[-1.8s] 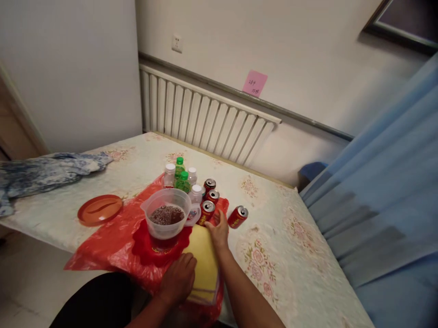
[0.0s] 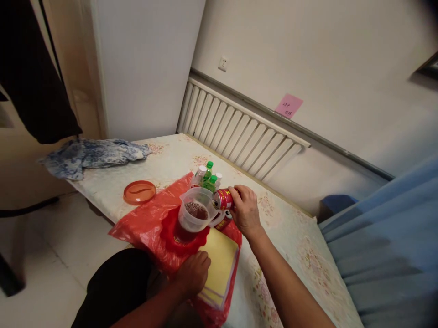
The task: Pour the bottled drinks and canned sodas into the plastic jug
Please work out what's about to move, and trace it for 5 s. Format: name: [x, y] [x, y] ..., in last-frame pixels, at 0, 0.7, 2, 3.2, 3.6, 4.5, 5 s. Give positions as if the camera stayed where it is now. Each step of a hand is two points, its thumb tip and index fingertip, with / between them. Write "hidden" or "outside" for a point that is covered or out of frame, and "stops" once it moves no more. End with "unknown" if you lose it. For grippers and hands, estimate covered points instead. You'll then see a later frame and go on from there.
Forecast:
red soda can: [224, 199] [220, 196] [219, 197] [227, 237] stops
left hand: [204, 268]/[208, 267] [205, 268]/[207, 268] [204, 269]/[208, 268] [204, 266]/[208, 265] [204, 265]/[210, 264] [246, 264]/[243, 285] [240, 261]/[235, 275]
right hand: [231, 202]/[228, 187] [227, 196]/[219, 186] [225, 196]/[216, 188] [221, 246]/[229, 230] [224, 257]/[235, 240] unknown

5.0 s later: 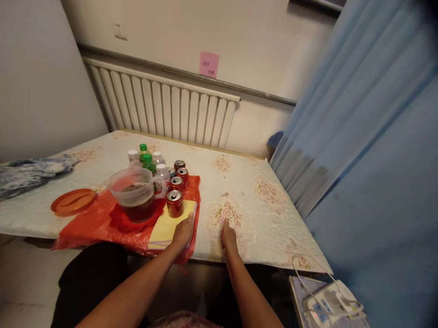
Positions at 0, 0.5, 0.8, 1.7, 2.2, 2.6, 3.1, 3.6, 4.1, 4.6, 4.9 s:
red soda can: [174, 203] [174, 203] [174, 203] [174, 203] [174, 203] [174, 203] [174, 203] [174, 203] [174, 205] [171, 212] [173, 229]
left hand: [192, 213]/[194, 225] [191, 214]/[194, 226] [191, 214]/[194, 225] [192, 214]/[193, 226] [192, 215]/[194, 226] [192, 215]/[194, 225] [191, 216]/[195, 227] [179, 236]/[179, 241] [166, 244]/[165, 247] [159, 240]/[161, 238] [164, 244]/[162, 222]

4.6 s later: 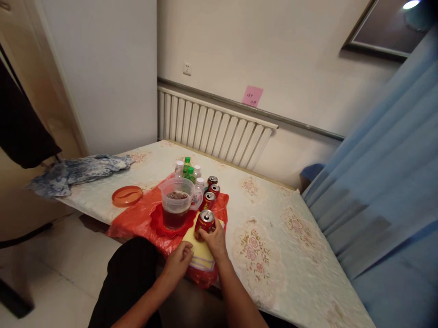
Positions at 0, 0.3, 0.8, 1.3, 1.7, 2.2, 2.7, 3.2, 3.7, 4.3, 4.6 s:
red soda can: [205, 225] [206, 244] [207, 256] [206, 251] [204, 252] [207, 254] [206, 253] [205, 256] [204, 255] [204, 250] [208, 251]
left hand: [192, 252]/[192, 249] [198, 258]/[197, 234] [204, 279]/[209, 245] [204, 269]/[203, 239] [206, 271]/[204, 242] [204, 276]/[208, 242] [203, 272]/[204, 241] [203, 275]/[203, 240] [202, 276]/[203, 240] [208, 269]/[203, 238] [207, 267]/[205, 244]
right hand: [201, 230]/[209, 216] [205, 254]/[208, 233] [205, 273]/[208, 242] [207, 267]/[210, 239] [206, 270]/[208, 239] [206, 270]/[210, 241] [204, 270]/[211, 237] [204, 272]/[208, 241] [203, 272]/[207, 241] [202, 272]/[210, 237] [206, 267]/[209, 241]

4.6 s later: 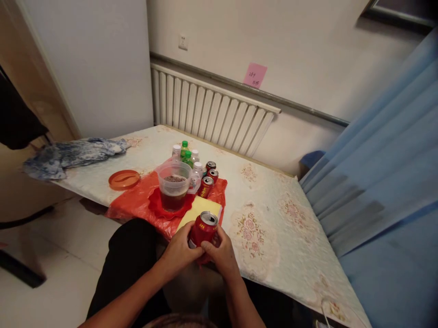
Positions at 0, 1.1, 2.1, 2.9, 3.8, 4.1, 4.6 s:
red soda can: [204, 231] [203, 229] [216, 224] [219, 223] [226, 219] [224, 218] [218, 220]
left hand: [203, 245]/[202, 224] [199, 226]/[204, 228] [213, 225]/[216, 219] [209, 228]/[213, 215] [215, 229]/[217, 211] [218, 238]/[215, 211] [219, 244]/[211, 212]
right hand: [202, 244]/[205, 222] [213, 230]/[204, 228] [225, 216]/[215, 215] [228, 217]/[219, 212] [236, 212]/[226, 209] [235, 212]/[225, 209] [230, 216]/[218, 212]

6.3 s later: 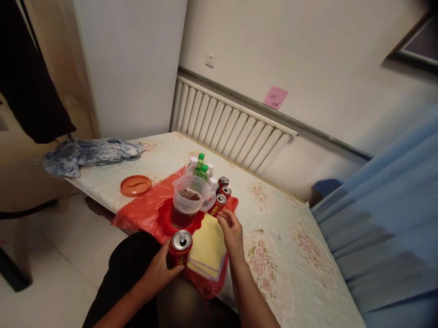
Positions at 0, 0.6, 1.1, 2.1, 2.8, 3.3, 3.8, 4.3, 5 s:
red soda can: [179, 250] [179, 249] [179, 249] [198, 237] [214, 218] stops
clear plastic jug: [188, 201] [187, 200] [186, 198] [239, 247] [242, 237] [239, 233] stops
left hand: [180, 262]/[177, 237] [179, 264]/[176, 236] [179, 264]/[176, 238] [198, 250]/[193, 225] [210, 229]/[211, 209] [212, 230]/[213, 209] stops
right hand: [219, 217]/[222, 211] [211, 192]/[209, 201] [209, 191]/[212, 201] [269, 228]/[279, 249] [271, 223]/[281, 245] [267, 222]/[278, 244] [267, 222]/[278, 243] [266, 222]/[278, 242] [262, 219]/[277, 239]

